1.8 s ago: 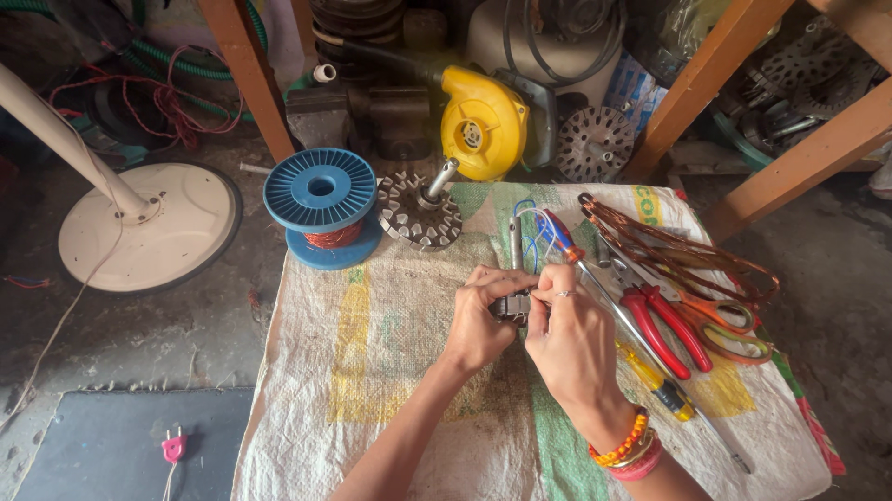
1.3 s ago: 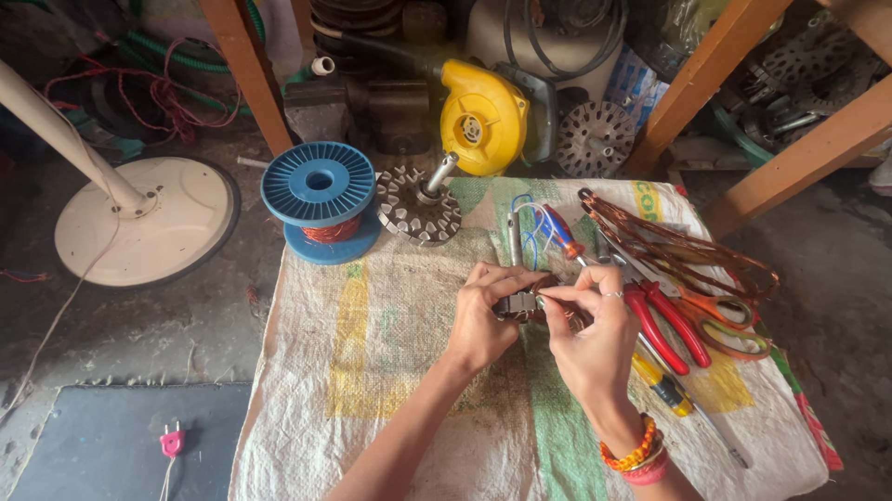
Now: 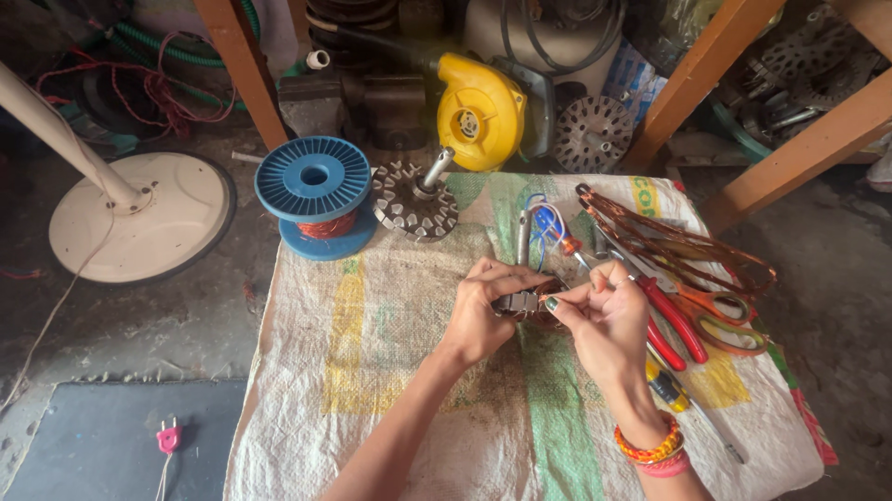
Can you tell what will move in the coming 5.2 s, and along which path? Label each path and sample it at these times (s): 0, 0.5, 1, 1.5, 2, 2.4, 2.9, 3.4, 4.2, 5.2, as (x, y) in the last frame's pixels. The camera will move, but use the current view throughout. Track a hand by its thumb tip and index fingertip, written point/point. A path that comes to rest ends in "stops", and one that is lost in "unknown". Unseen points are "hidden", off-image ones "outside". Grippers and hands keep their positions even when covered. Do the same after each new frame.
metal motor stator with shaft and copper windings: (523, 298) (515, 265) (521, 275) (518, 284) (517, 284) (517, 283) (513, 265) (515, 271) (495, 279) (502, 290)
small strand bundle of copper winding wire: (551, 295) (560, 299) (560, 308) (543, 287) (542, 286) (536, 295) (565, 300) (562, 296) (576, 292) (575, 322)
left hand: (520, 313)/(546, 278) (477, 273)/(477, 228) (524, 279)/(507, 250) (531, 288)/(530, 264) (529, 290)/(532, 262) (522, 283)/(534, 261) (492, 262)/(504, 240) (504, 274)/(509, 246) (514, 286)/(506, 256) (524, 308)/(518, 272)
right hand: (556, 300)/(590, 289) (542, 236)/(564, 231) (556, 268)/(560, 240) (548, 276)/(561, 259) (550, 276)/(573, 269) (539, 286)/(554, 285) (585, 334)/(605, 332) (558, 312)/(573, 271) (626, 313)/(628, 272) (559, 289)/(585, 219)

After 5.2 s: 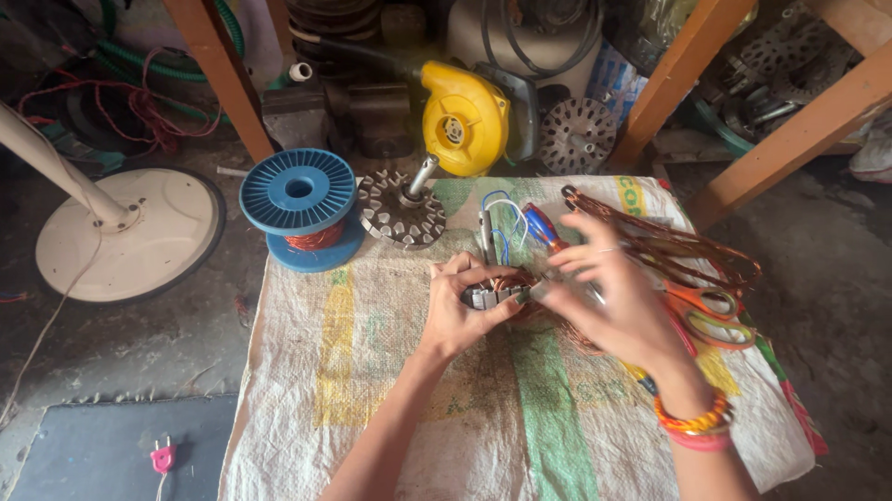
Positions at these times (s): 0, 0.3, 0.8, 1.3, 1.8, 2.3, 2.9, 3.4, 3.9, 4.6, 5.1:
small strand bundle of copper winding wire: (569, 323) (550, 292) (538, 280) (509, 283) (510, 281) (512, 279) (535, 285) (537, 282) (538, 281) (543, 277) (546, 285)
left hand: (517, 311)/(510, 275) (520, 310)/(513, 274) (519, 310)/(513, 271) (522, 310)/(515, 271) (528, 332)/(511, 252) (534, 332)/(518, 262) (522, 316)/(523, 277) (523, 312)/(517, 279) (521, 314)/(525, 279) (524, 310)/(526, 268) (528, 316)/(528, 273)
right hand: (550, 291)/(574, 220) (547, 305)/(549, 235) (552, 273)/(541, 219) (523, 292)/(492, 212) (519, 279)/(496, 223) (527, 283)/(537, 253) (546, 281)/(562, 256) (547, 280)/(571, 256) (540, 279)/(569, 250) (549, 281)/(578, 259) (552, 290)/(579, 271)

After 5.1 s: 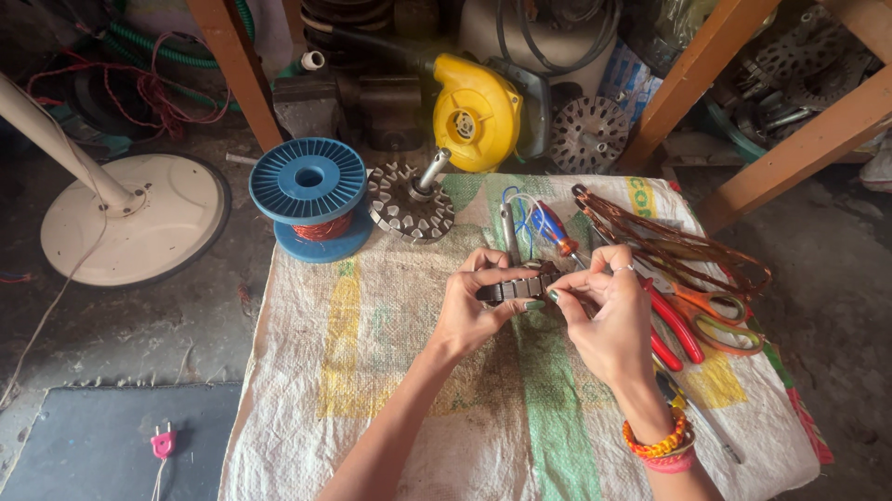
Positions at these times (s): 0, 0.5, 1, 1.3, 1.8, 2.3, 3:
small strand bundle of copper winding wire: (552, 284) (550, 279) (566, 294) (579, 294) (566, 288) (553, 282) (553, 262)
left hand: (532, 314)/(534, 272) (535, 313)/(535, 274) (516, 287)/(513, 252) (510, 295)/(512, 261) (508, 299)/(514, 262) (510, 304)/(516, 266) (514, 320)/(528, 279)
right hand: (557, 289)/(586, 271) (550, 288)/(569, 277) (592, 315)/(616, 310) (617, 297)/(650, 289) (546, 318)/(545, 247) (567, 292)/(563, 229) (585, 259)/(589, 223)

